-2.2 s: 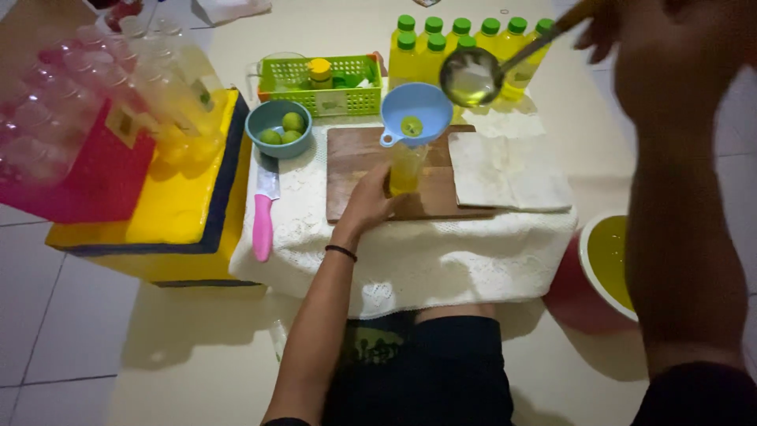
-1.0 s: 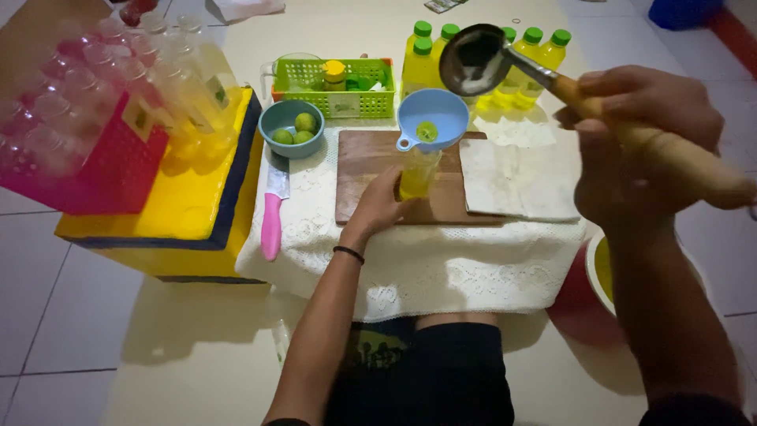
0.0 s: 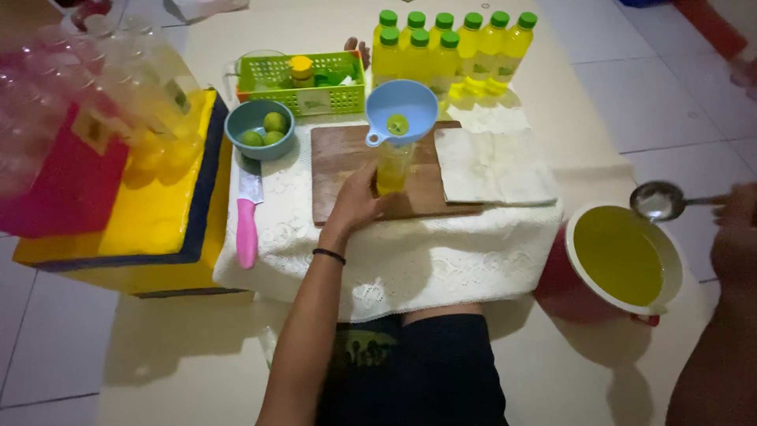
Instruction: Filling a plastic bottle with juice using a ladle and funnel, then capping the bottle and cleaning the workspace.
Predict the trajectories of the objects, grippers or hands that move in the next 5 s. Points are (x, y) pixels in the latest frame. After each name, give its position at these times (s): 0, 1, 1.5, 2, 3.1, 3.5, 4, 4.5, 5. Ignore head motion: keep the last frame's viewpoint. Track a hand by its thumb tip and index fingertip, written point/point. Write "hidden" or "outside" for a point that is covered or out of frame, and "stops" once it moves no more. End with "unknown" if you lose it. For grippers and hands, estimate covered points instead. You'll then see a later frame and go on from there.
metal ladle with wooden handle: (704, 201) (636, 244) (651, 244) (672, 228) (457, 29) (478, 39) (660, 128) (659, 245) (639, 257)
right hand: (730, 185)/(723, 194) (650, 234)/(654, 237) (678, 233)/(685, 235) (726, 197)/(722, 208) (481, 45)/(488, 71) (508, 88)/(514, 89) (709, 134)/(689, 128) (669, 240)/(674, 245) (635, 262)/(631, 256)

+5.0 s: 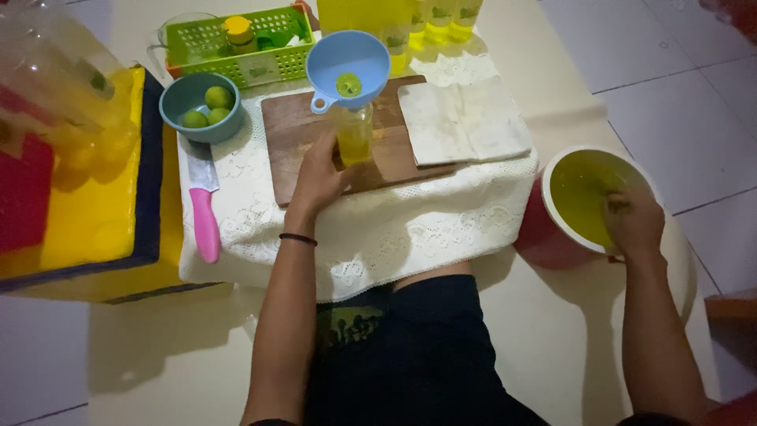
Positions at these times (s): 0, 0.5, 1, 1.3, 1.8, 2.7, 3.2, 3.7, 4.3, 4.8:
metal ladle with wooden handle: (615, 198) (606, 213) (601, 192) (613, 186) (631, 176) (612, 187) (612, 188) (641, 178) (543, 22) outside
right hand: (611, 203)/(607, 198) (591, 215)/(596, 215) (605, 179)/(618, 186) (633, 173)/(639, 175) (640, 175)/(643, 182) (629, 182)/(631, 195) (623, 180)/(633, 195) (689, 151)/(694, 164) outside (401, 27)/outside

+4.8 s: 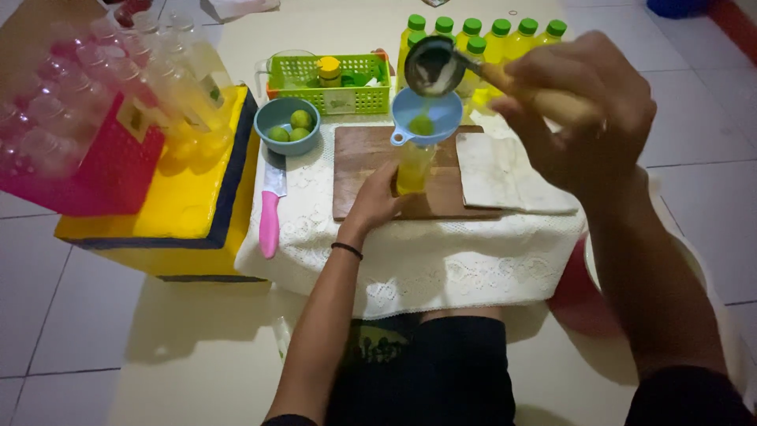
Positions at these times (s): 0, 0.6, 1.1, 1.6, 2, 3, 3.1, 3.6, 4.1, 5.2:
metal ladle with wooden handle: (487, 73) (547, 38) (653, 76) (690, 253) (667, 259) (666, 196) (639, 165) (502, 46) (478, 95) (695, 238)
right hand: (495, 96)/(525, 73) (574, 119)/(599, 97) (702, 116)/(696, 126) (706, 229)/(714, 238) (681, 238)/(685, 248) (720, 149)/(723, 167) (699, 112)/(712, 128) (539, 0)/(552, 43) (484, 127)/(510, 102) (699, 229)/(707, 232)

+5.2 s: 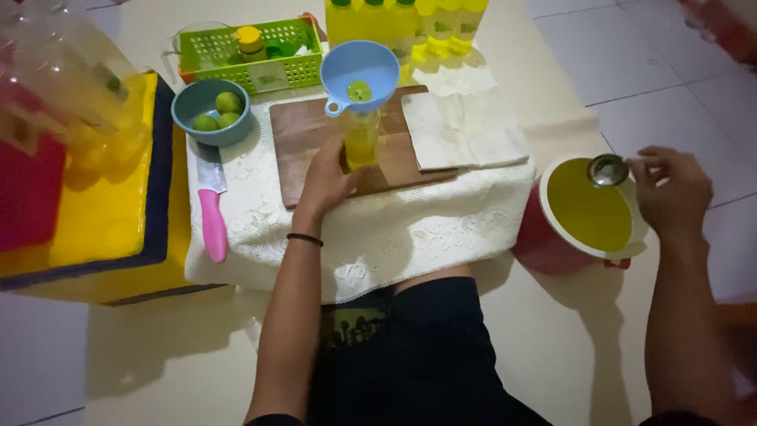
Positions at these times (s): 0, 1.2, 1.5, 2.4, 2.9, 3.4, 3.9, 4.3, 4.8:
metal ladle with wooden handle: (632, 167) (586, 211) (599, 198) (639, 178) (619, 130) outside outside outside (419, 48)
right hand: (634, 158)/(641, 159) (586, 201)/(606, 193) (610, 182)/(620, 187) (665, 161)/(672, 166) (675, 79)/(687, 83) outside outside (571, 63)/(536, 44) (477, 89)/(485, 79)

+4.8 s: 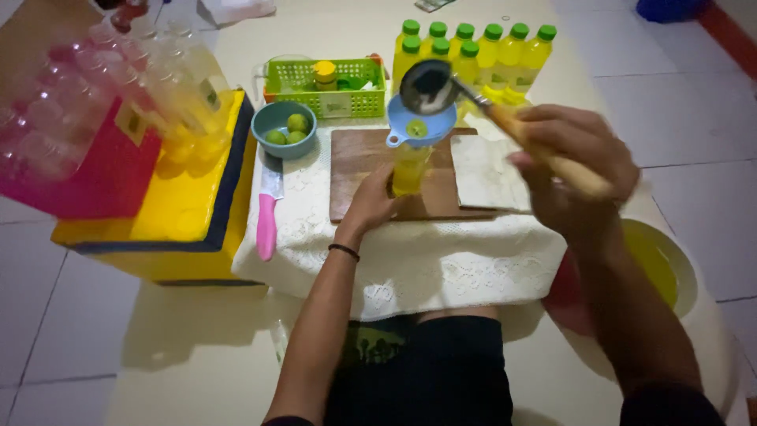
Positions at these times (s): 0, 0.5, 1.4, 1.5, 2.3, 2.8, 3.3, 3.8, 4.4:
metal ladle with wooden handle: (485, 105) (698, 197) (664, 258) (667, 258) (612, 140) (493, 60) (484, 91) (479, 105) (684, 222)
right hand: (532, 145)/(540, 137) (720, 193)/(730, 202) (684, 248)/(687, 256) (695, 246)/(697, 254) (684, 80)/(694, 107) (533, 42)/(549, 60) (501, 143)/(530, 112) (500, 150)/(521, 127) (709, 190)/(715, 195)

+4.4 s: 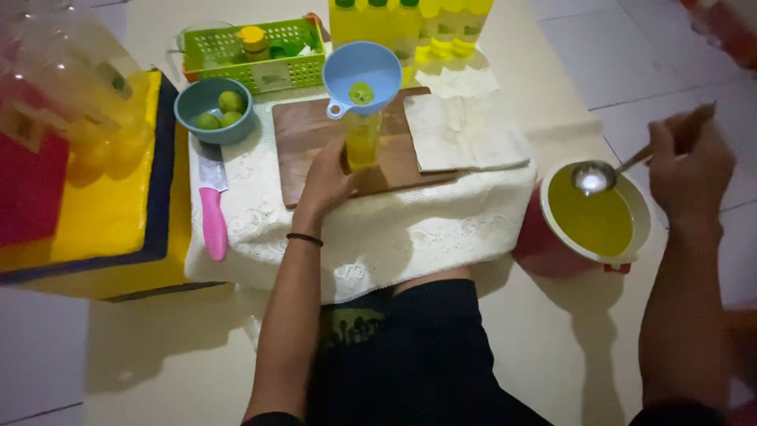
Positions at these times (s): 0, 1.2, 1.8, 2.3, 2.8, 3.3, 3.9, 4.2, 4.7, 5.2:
metal ladle with wooden handle: (635, 159) (641, 172) (500, 1) (423, 2) (436, 35) (430, 55) (432, 58) (477, 40) (683, 141) (627, 192)
left hand: (368, 166)/(361, 152) (370, 165)/(361, 151) (371, 166)/(359, 147) (374, 164)/(361, 136) (345, 191)/(325, 160) outside/(268, 360) (274, 367)/(214, 329) unknown
right hand: (657, 123)/(662, 127) (696, 129)/(698, 140) outside (463, 20)/outside (468, 103)/(481, 66) (477, 120)/(487, 80) (479, 117)/(487, 81) (539, 113)/(544, 79) (755, 131)/(731, 131) (641, 172)/(646, 179)

